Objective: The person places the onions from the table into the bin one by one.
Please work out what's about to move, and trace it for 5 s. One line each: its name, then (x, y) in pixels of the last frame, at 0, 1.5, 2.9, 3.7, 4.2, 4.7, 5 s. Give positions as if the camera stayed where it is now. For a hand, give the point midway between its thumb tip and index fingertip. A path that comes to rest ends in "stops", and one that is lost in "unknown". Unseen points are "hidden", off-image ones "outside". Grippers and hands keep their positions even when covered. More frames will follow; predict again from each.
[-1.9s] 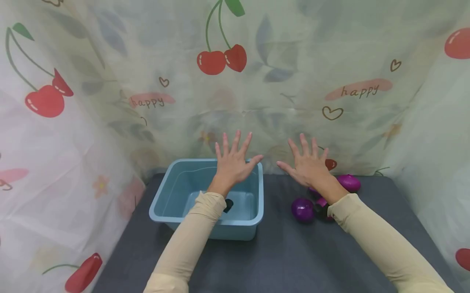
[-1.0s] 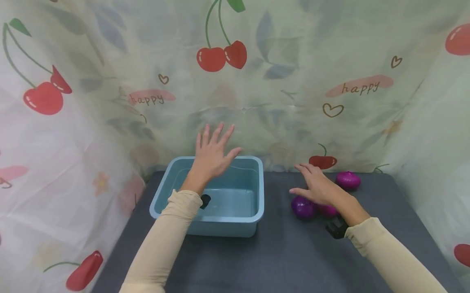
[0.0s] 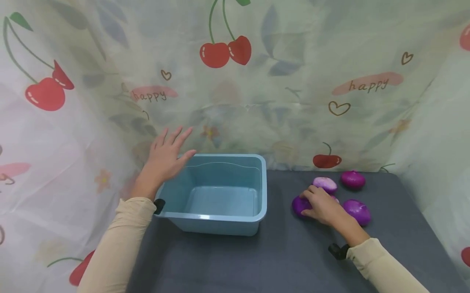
dark purple onion: (302, 205) (293, 205) (262, 160) (210, 163) (197, 171) (195, 177) (196, 181)
left hand: (195, 140) (177, 172) stops
right hand: (299, 203) (288, 201) (257, 158) (207, 160) (193, 168) (192, 175) (193, 179)

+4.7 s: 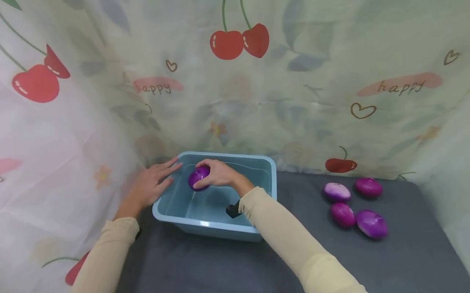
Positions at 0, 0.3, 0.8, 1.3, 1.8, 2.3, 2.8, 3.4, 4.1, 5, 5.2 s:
dark purple onion: (200, 178) (201, 182) (201, 187) (211, 198) stops
magenta onion: (343, 215) (343, 215) (343, 215) (343, 215) (343, 215) (343, 215) (343, 215) (343, 215) (344, 214) (330, 217) (325, 217)
right hand: (197, 175) (197, 179) (199, 183) (201, 185) (194, 175) (222, 161) (275, 158) (328, 176) (337, 202) (322, 208) (316, 207)

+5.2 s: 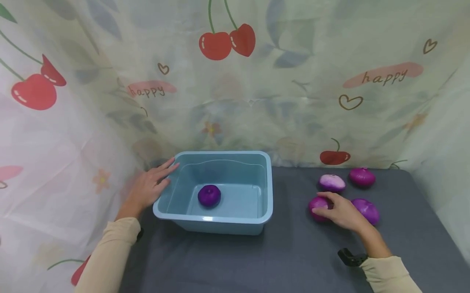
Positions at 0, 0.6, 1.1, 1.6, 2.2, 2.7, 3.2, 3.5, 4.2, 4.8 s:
magenta onion: (319, 208) (318, 205) (313, 189) (285, 169) (234, 159) (209, 155) (197, 162) (195, 168) (198, 175) (199, 178)
right hand: (311, 200) (306, 200) (302, 185) (274, 169) (227, 158) (204, 155) (192, 163) (190, 168) (192, 175) (193, 176)

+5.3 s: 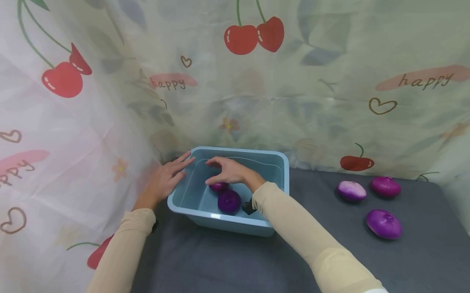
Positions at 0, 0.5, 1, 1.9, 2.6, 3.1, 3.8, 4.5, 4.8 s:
large violet onion: (384, 224) (384, 224) (384, 224) (384, 224) (384, 224) (384, 224) (386, 228) (377, 207) (358, 190)
right hand: (208, 172) (210, 161) (233, 151) (323, 164) (372, 192) (376, 205) (371, 213) (364, 193) (346, 180)

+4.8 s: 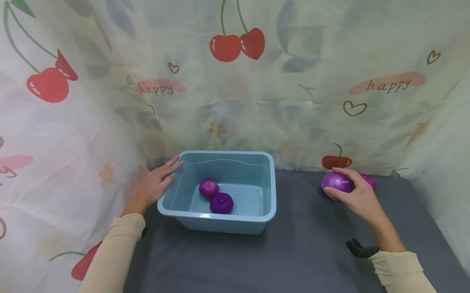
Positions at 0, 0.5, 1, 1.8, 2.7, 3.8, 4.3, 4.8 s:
large violet onion: (336, 185) (313, 165) (288, 152) (225, 153) (195, 171) (197, 185) (198, 188) (204, 209)
right hand: (326, 177) (302, 160) (278, 148) (216, 152) (190, 172) (192, 185) (193, 188) (194, 180)

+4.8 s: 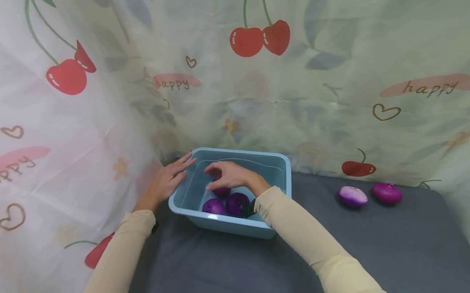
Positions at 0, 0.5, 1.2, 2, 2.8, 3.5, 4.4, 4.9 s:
pale white-purple onion: (353, 197) (353, 197) (353, 197) (353, 197) (347, 202) (342, 193) (315, 156) (272, 145)
right hand: (207, 179) (216, 162) (289, 160) (344, 184) (335, 196) (329, 186) (303, 152) (261, 143)

